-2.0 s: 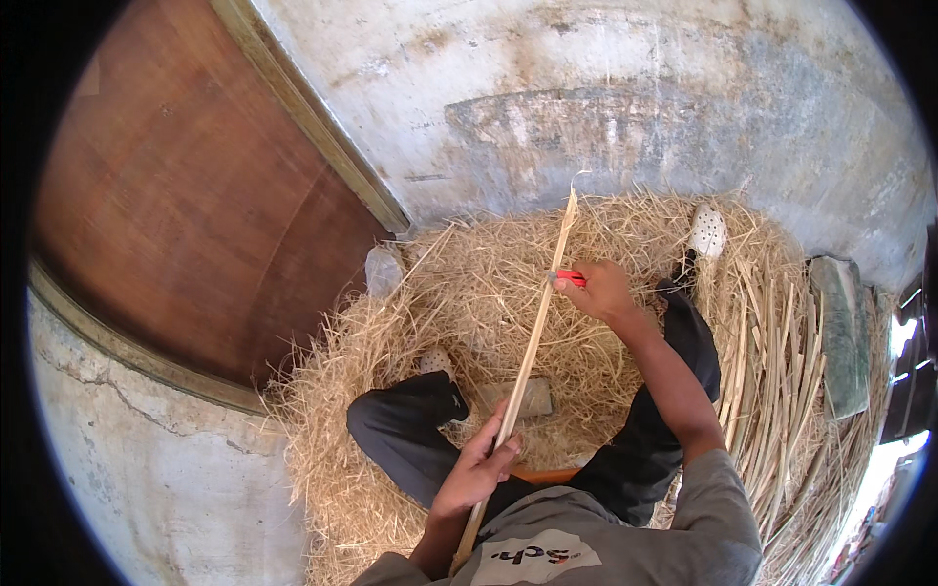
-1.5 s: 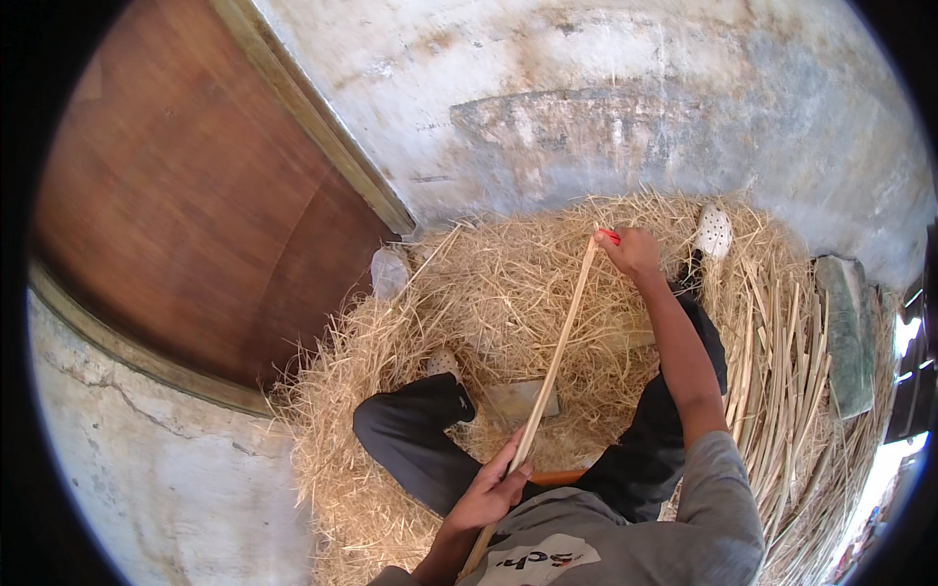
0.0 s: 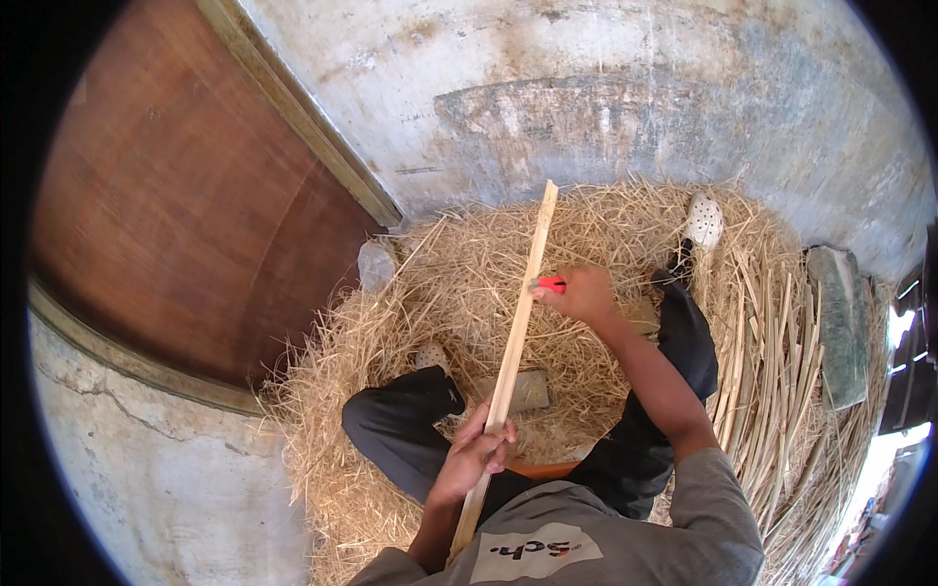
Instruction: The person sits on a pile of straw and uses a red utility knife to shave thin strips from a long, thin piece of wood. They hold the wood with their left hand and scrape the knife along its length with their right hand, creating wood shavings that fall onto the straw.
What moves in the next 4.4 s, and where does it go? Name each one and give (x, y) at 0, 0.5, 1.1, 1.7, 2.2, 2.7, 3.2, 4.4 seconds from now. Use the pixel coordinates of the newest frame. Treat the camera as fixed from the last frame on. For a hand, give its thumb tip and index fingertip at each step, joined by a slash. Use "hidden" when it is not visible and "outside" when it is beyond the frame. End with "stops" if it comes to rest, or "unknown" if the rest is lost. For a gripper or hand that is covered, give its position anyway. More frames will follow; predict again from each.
long pale wood strip: (509, 368) (521, 374) (525, 377) (502, 382) (525, 388) (500, 362) (504, 362) (508, 380)
red utility knife: (553, 284) (563, 282) (579, 250) (533, 324) (583, 252) (586, 258) (537, 307) (557, 277)
left hand: (501, 440)/(503, 388) (508, 449)/(507, 399) (511, 447)/(506, 398) (500, 454)/(491, 403) (515, 462)/(509, 410) (484, 443)/(494, 391) (491, 435)/(496, 385) (496, 449)/(490, 397)
right hand: (530, 299)/(563, 290) (540, 292)/(566, 288) (545, 264)/(567, 277) (519, 320)/(544, 314) (568, 250)/(590, 256) (568, 253)/(589, 273) (516, 324)/(549, 314) (533, 283)/(566, 289)

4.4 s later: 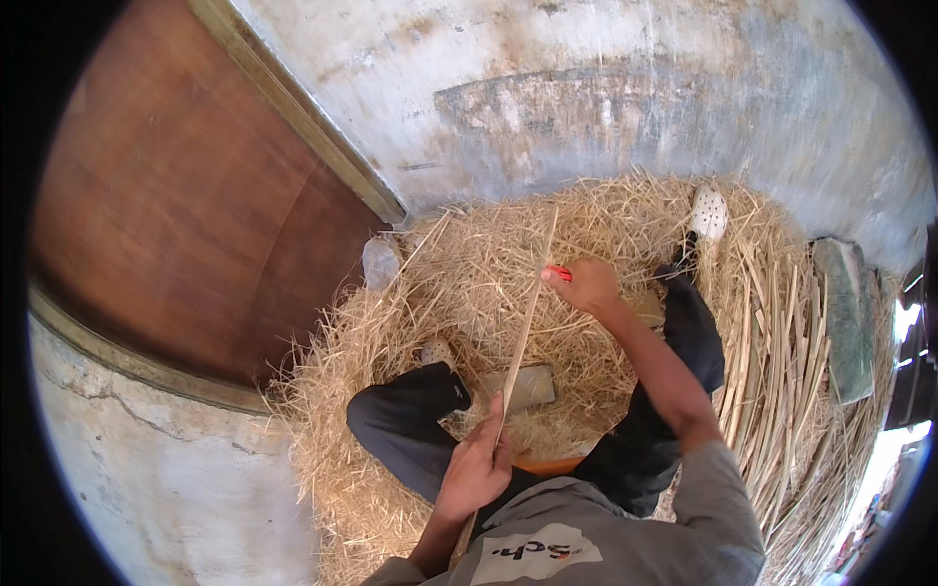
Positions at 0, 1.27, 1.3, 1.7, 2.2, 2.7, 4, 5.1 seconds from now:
long pale wood strip: (511, 378) (501, 376) (498, 375) (513, 376) (522, 375) (507, 368) (565, 381) (508, 375)
red utility knife: (561, 274) (614, 231) (608, 238) (564, 275) (595, 251) (549, 298) hidden (545, 303)
left hand: (499, 447)/(494, 395) (491, 466)/(492, 405) (487, 459)/(486, 396) (497, 464)/(498, 404) (500, 477)/(502, 411) (500, 455)/(496, 392) (518, 509)/(527, 440) (499, 464)/(495, 397)
right hand: (537, 280)/(570, 286) (599, 220)/(618, 249) (587, 225)/(607, 255) (542, 281)/(569, 279) (578, 244)/(597, 260) (524, 313)/(555, 301) (630, 190)/(641, 220) (523, 319)/(553, 308)

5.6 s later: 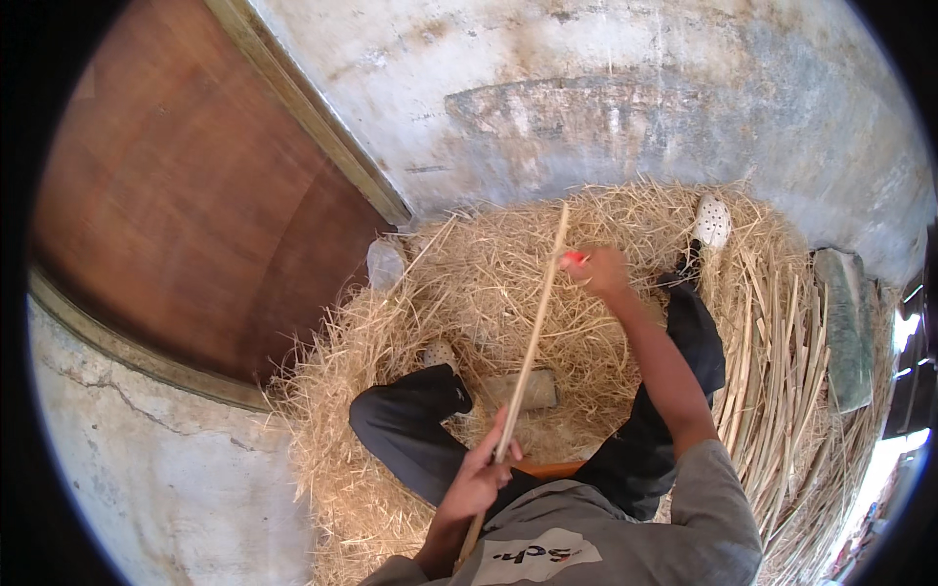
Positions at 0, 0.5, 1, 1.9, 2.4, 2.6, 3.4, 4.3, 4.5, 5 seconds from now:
long pale wood strip: (522, 381) (508, 374) (504, 355) (510, 363) (514, 366) (538, 369) (514, 354) (530, 367) (566, 373) (513, 358)
red utility knife: (576, 259) (562, 285) (544, 316) (556, 284) (556, 280) (601, 230) (557, 303) (589, 239) (584, 251) (570, 290)
left hand: (507, 468)/(506, 407) (492, 474)/(494, 403) (489, 455)/(494, 383) (507, 431)/(493, 390) (507, 438)/(500, 386) (519, 456)/(514, 402) (501, 405)/(513, 393) (515, 427)/(524, 407) (529, 462)/(542, 442) (499, 416)/(512, 404)
right hand: (559, 264)/(589, 267) (617, 204)/(624, 230) (525, 335)/(557, 313) (533, 296)/(563, 289) (537, 294)/(568, 282) (583, 228)/(607, 236) (539, 320)/(566, 307) (569, 243)/(597, 250) (641, 197)/(651, 222) (552, 304)/(576, 291)

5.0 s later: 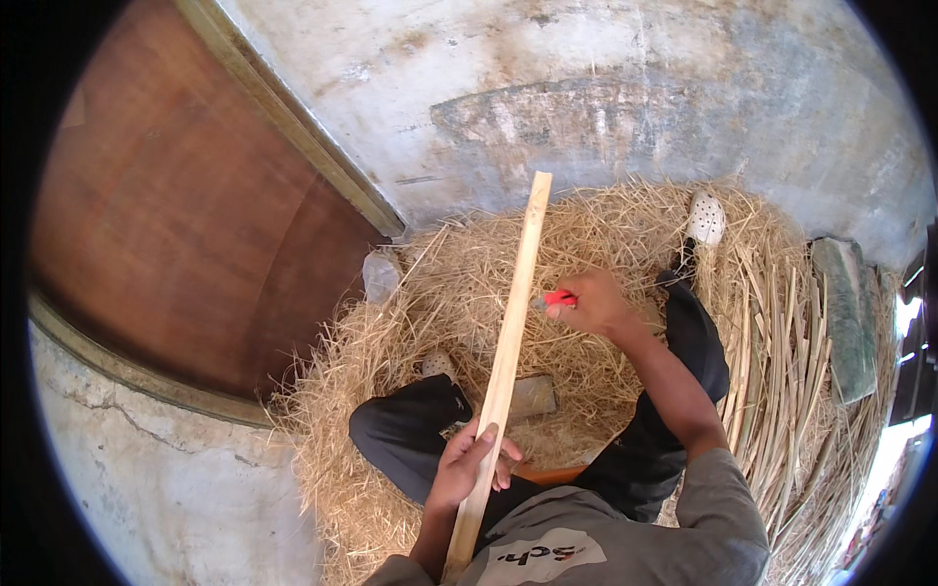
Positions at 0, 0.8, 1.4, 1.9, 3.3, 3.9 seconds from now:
long pale wood strip: (504, 369) (502, 378) (502, 368) (507, 372) (502, 373) (521, 381)
red utility knife: (560, 299) (542, 312) (536, 316) (542, 302) (571, 282) (569, 259)
left hand: (491, 428)/(505, 415) (497, 438)/(507, 427) (497, 437)/(501, 417) (503, 441)/(500, 416) (498, 436)/(504, 421) (508, 449)/(505, 419)
right hand: (541, 313)/(567, 299) (524, 319)/(548, 308) (513, 340)/(550, 322) (522, 318)/(556, 304) (545, 283)/(574, 299) (548, 274)/(575, 269)

